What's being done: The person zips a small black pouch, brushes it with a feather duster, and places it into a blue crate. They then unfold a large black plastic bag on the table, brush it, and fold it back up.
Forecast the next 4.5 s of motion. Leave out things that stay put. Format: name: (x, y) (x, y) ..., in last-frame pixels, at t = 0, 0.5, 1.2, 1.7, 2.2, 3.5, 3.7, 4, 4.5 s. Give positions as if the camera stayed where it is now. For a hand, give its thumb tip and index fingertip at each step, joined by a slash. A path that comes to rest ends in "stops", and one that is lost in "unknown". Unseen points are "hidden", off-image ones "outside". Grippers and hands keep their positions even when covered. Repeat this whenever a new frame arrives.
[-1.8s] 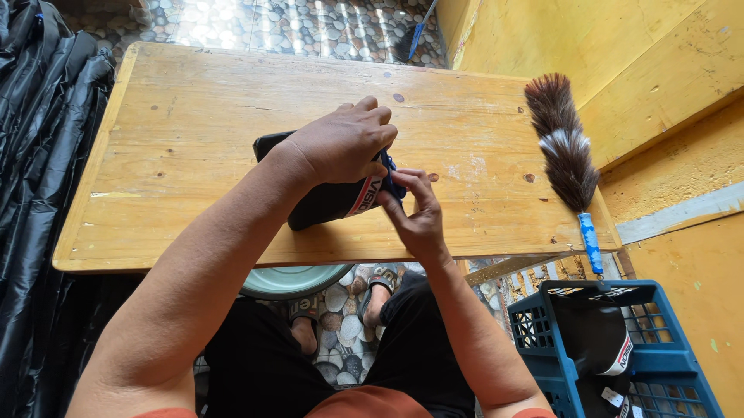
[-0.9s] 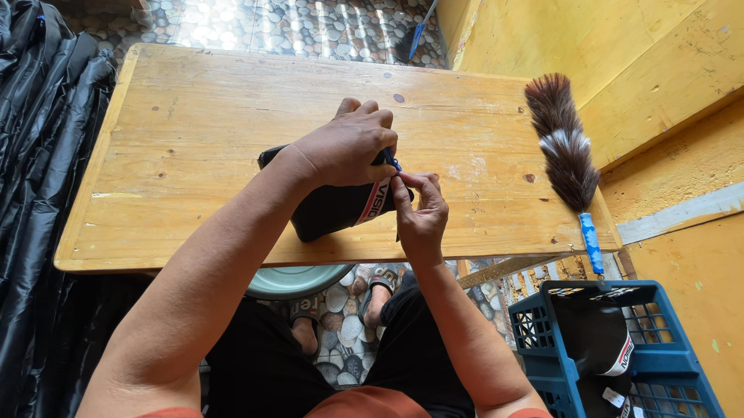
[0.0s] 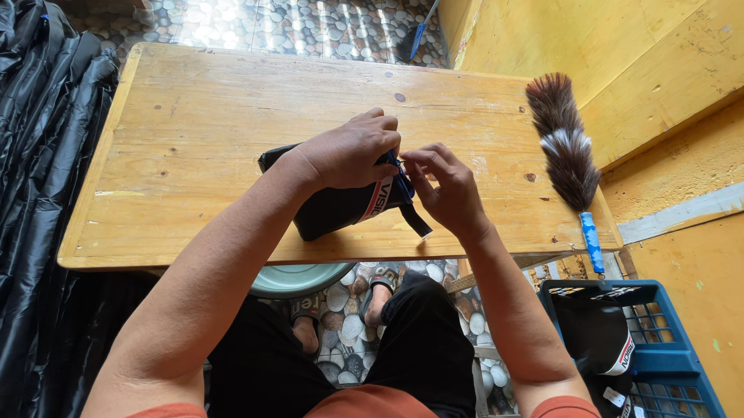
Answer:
right hand: (406, 164)/(399, 157) (417, 168)/(405, 168) (414, 159)/(405, 155) (407, 161)/(406, 156) (403, 168)/(400, 146) (412, 162)/(404, 161) (413, 166)/(404, 165) (413, 170)/(405, 172) (405, 171)/(406, 154)

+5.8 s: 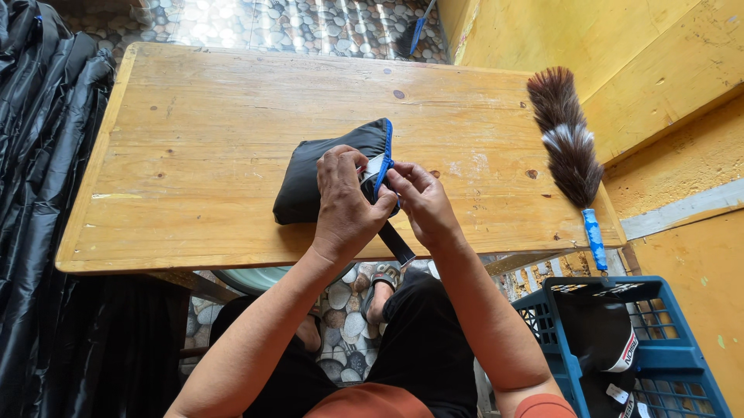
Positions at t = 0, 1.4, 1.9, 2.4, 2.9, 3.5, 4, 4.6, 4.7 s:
left hand: (383, 192)/(367, 167) (389, 187)/(379, 189) (391, 192)/(381, 160) (389, 198)/(388, 172) (389, 195)/(386, 170) stops
right hand: (392, 172)/(389, 167) (386, 173)/(388, 173) (385, 184)/(389, 178) (392, 186)/(390, 183) (392, 202)/(393, 202) (384, 215)/(388, 193) (386, 212)/(385, 202) (384, 213)/(388, 203) (392, 212)/(389, 204)

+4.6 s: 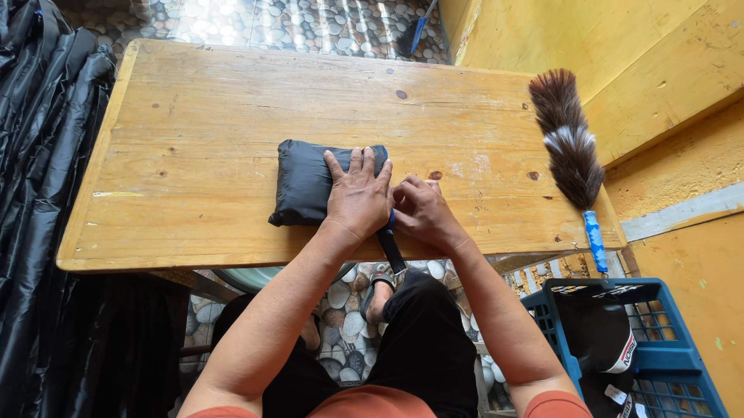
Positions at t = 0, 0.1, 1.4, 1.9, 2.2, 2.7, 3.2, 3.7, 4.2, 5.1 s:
small black pouch with blue zipper: (328, 185) (328, 186) (330, 175) (331, 169) (333, 174) (359, 156) (372, 159) (375, 152) (373, 147) (383, 166)
brown feather duster with blue handle: (573, 154) (573, 154) (573, 154) (573, 154) (573, 154) (573, 154) (551, 147) (440, 152) (428, 163) (383, 190)
left hand: (392, 190)/(389, 166) (391, 189)/(387, 165) (330, 166)/(319, 144) (329, 170)/(324, 132) (322, 161)/(272, 138) (318, 188)/(324, 169) (354, 174)/(341, 155) (357, 183)/(338, 147) (363, 155)/(305, 123) (360, 180)/(337, 142)
right hand: (386, 212)/(391, 202) (395, 211)/(391, 202) (338, 174)/(343, 142) (327, 178)/(335, 142) (337, 174)/(388, 131) (429, 171)/(418, 175) (553, 194)/(553, 182) (462, 225)/(445, 182) (446, 229)/(443, 202) (428, 261)/(404, 226)

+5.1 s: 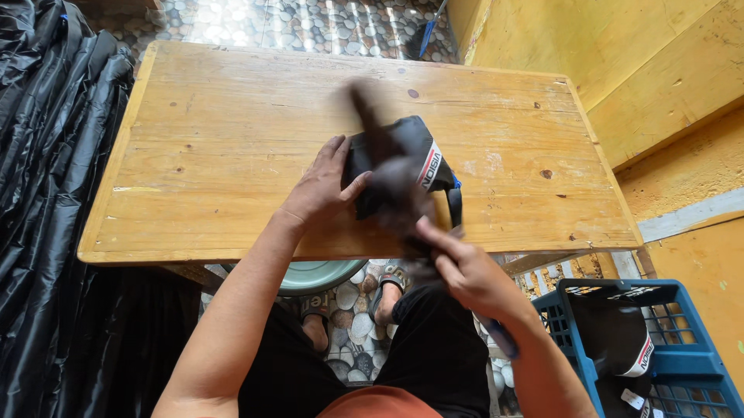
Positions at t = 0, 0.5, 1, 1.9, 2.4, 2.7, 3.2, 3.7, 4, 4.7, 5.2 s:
small black pouch with blue zipper: (395, 165) (381, 163) (387, 158) (387, 158) (394, 154) (365, 178) (371, 169) (379, 165) stops
brown feather duster with blue handle: (398, 186) (432, 161) (452, 167) (413, 170) (492, 144) (403, 190) (540, 153) (575, 141) stops
left hand: (373, 178)/(349, 141) (364, 167)/(350, 152) (380, 178)/(348, 148) (387, 173)/(360, 180) (346, 179)/(358, 132) (325, 165)/(345, 154) (321, 157)/(339, 149) (366, 184)/(343, 133) (355, 138)/(315, 150) (359, 113)/(337, 137) (356, 112)/(341, 132)
right hand: (443, 258)/(418, 223) (453, 246)/(436, 222) (469, 228)/(459, 193) (468, 251)/(442, 215) (509, 215)/(499, 195) (464, 263)/(444, 232) (554, 193)/(558, 180) (586, 184)/(600, 163) (463, 158)/(459, 148) (400, 116)/(403, 140) (403, 119)/(407, 142)

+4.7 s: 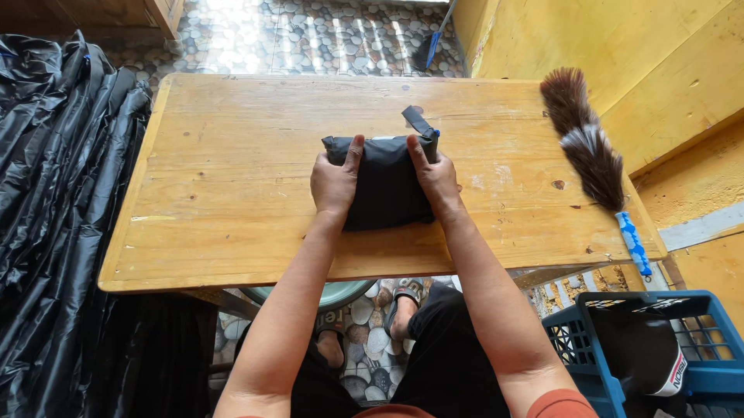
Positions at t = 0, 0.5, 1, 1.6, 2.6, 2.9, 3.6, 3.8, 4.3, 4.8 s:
left hand: (365, 134)/(345, 157) (362, 134)/(349, 153) (358, 127)/(350, 154) (363, 130)/(348, 154) (350, 129)/(344, 152) (354, 139)/(344, 165) (353, 136)/(338, 160) (353, 132)/(324, 119) (381, 136)/(363, 133) (383, 139)/(371, 135)
right hand: (406, 135)/(410, 156) (409, 137)/(414, 159) (395, 144)/(420, 147) (392, 137)/(418, 142) (370, 132)/(388, 151) (361, 136)/(388, 151) (360, 145)/(371, 136) (363, 143)/(372, 144) (364, 146)/(372, 155) (371, 142)/(367, 132)

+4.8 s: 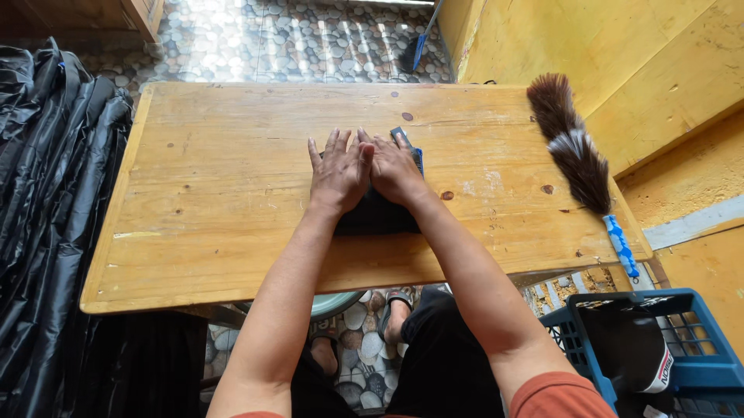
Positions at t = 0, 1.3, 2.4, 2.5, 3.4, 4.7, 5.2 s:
small black pouch with blue zipper: (375, 201) (385, 197) (388, 194) (387, 194) (518, 248) outside outside
left hand: (373, 146)/(361, 141) (397, 244)/(372, 216) (376, 167)/(338, 158) (374, 168)/(336, 160) (491, 240)/(467, 223) outside outside
right hand: (361, 149)/(357, 138) (428, 240)/(413, 192) (387, 178)/(402, 152) (393, 188)/(406, 159) (563, 241)/(566, 223) outside/(702, 412) outside/(691, 414)

